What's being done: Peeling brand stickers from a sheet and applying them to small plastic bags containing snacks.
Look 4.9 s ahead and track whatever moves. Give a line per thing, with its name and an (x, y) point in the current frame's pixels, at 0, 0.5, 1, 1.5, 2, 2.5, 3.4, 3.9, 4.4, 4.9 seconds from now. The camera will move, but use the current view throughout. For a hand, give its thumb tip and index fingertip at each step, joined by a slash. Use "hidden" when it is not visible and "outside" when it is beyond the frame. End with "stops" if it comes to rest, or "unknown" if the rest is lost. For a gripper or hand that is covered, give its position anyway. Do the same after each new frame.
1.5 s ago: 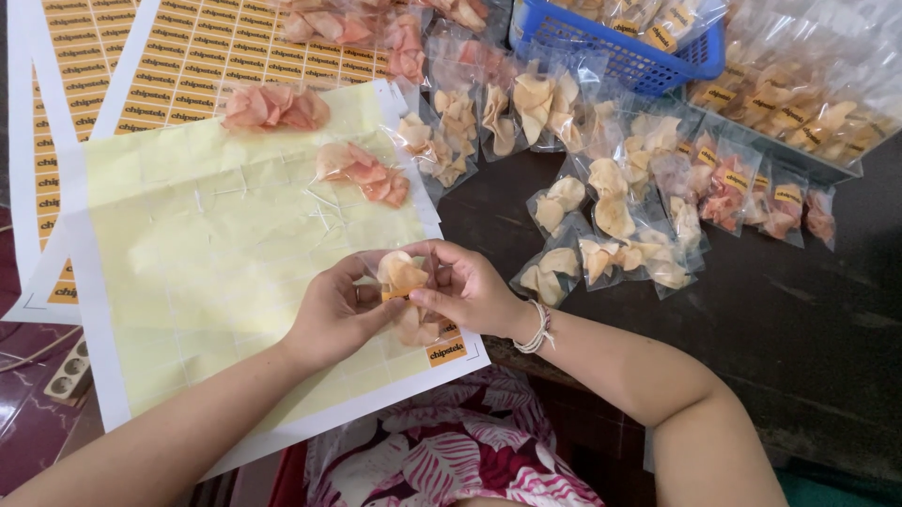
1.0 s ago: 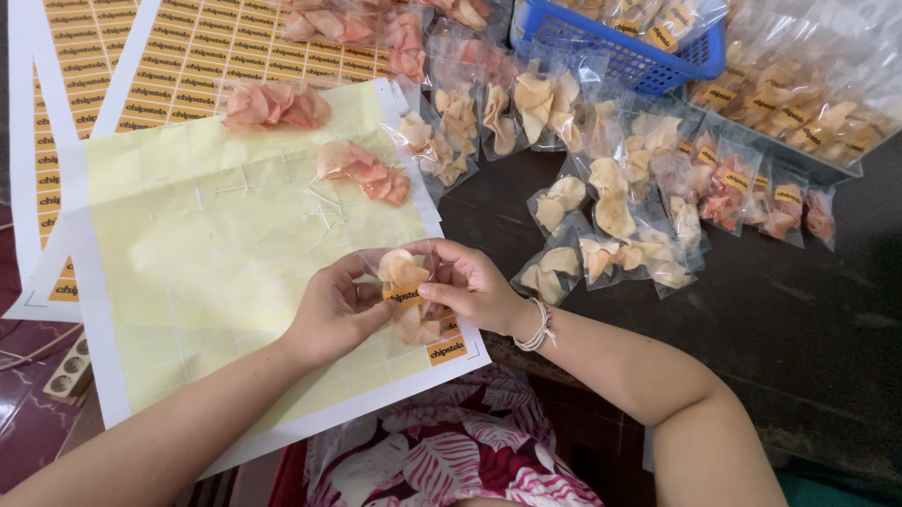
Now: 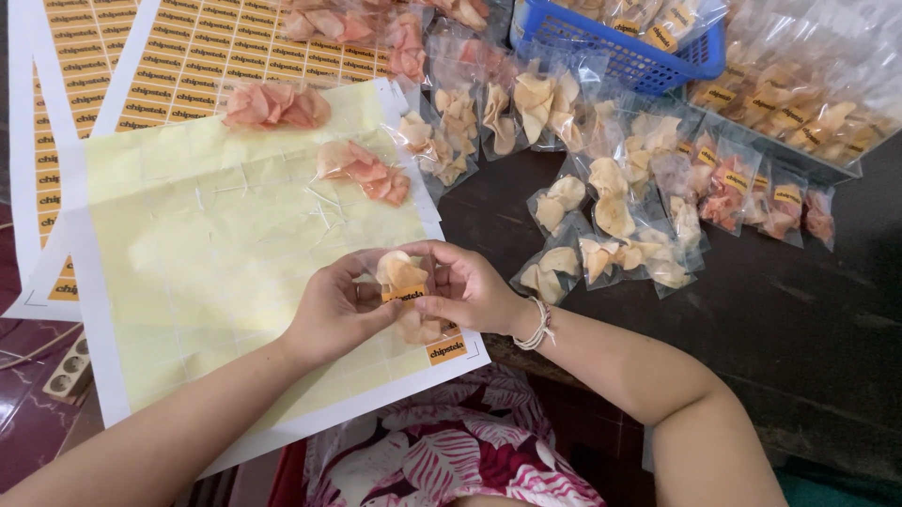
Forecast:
left hand: (405, 310)/(398, 264) (411, 309)/(401, 264) (407, 305)/(401, 261) (404, 310)/(400, 261) (413, 320)/(406, 261) (414, 320)/(404, 266) (410, 310)/(408, 258) (401, 302)/(401, 260) (400, 298)/(401, 262) (399, 291)/(402, 259)

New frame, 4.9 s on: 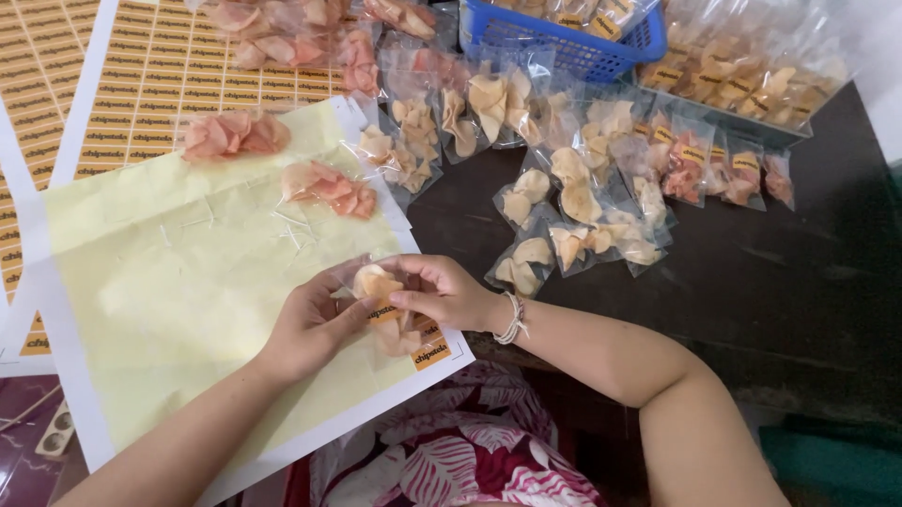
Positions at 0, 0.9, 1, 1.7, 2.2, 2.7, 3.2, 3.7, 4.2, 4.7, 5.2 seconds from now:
labeled bag of pale chips: (383, 307) (382, 299) (382, 301) (382, 300) (381, 294) (382, 294) (446, 142) outside outside outside outside
left hand: (372, 301)/(372, 269) (381, 316)/(361, 256) (378, 315)/(362, 265) (372, 313)/(368, 257) (369, 313)/(370, 257) (369, 298)/(371, 256) (358, 285)/(358, 255) (356, 286)/(355, 267) stops
right hand: (389, 299)/(369, 270) (383, 309)/(372, 260) (383, 304)/(372, 255) (394, 294)/(369, 260) (396, 303)/(376, 260) (392, 299)/(376, 257) (464, 157)/(464, 127) outside (493, 1)/outside outside outside/(497, 4)

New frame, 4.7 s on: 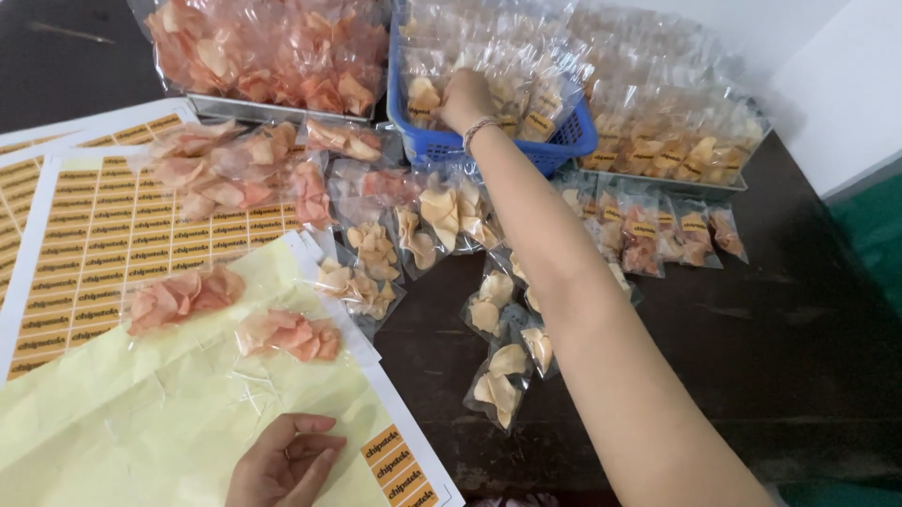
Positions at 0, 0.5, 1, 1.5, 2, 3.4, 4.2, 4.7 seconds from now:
labeled bag of pale chips: (454, 93) (456, 93) (464, 109) (464, 109) (464, 109) hidden hidden hidden
clear bag of broad pale chips: (438, 213) (438, 213) (438, 213) (438, 213) (440, 227) (431, 326) stops
clear bag of curled pale chips: (414, 237) (414, 237) (414, 237) (414, 237) (414, 244) (391, 338) stops
left hand: (331, 451)/(330, 427) (330, 455)/(333, 429) (335, 462)/(336, 440) (355, 493)/(369, 476) (353, 504)/(366, 476) (372, 506)/(366, 462) outside/(363, 452) outside/(357, 474)
right hand: (427, 110)/(442, 115) (413, 113)/(437, 131) (418, 86)/(430, 103) (444, 209)/(445, 195) (418, 288)/(411, 228) outside/(363, 466) outside/(368, 457) outside/(370, 472)

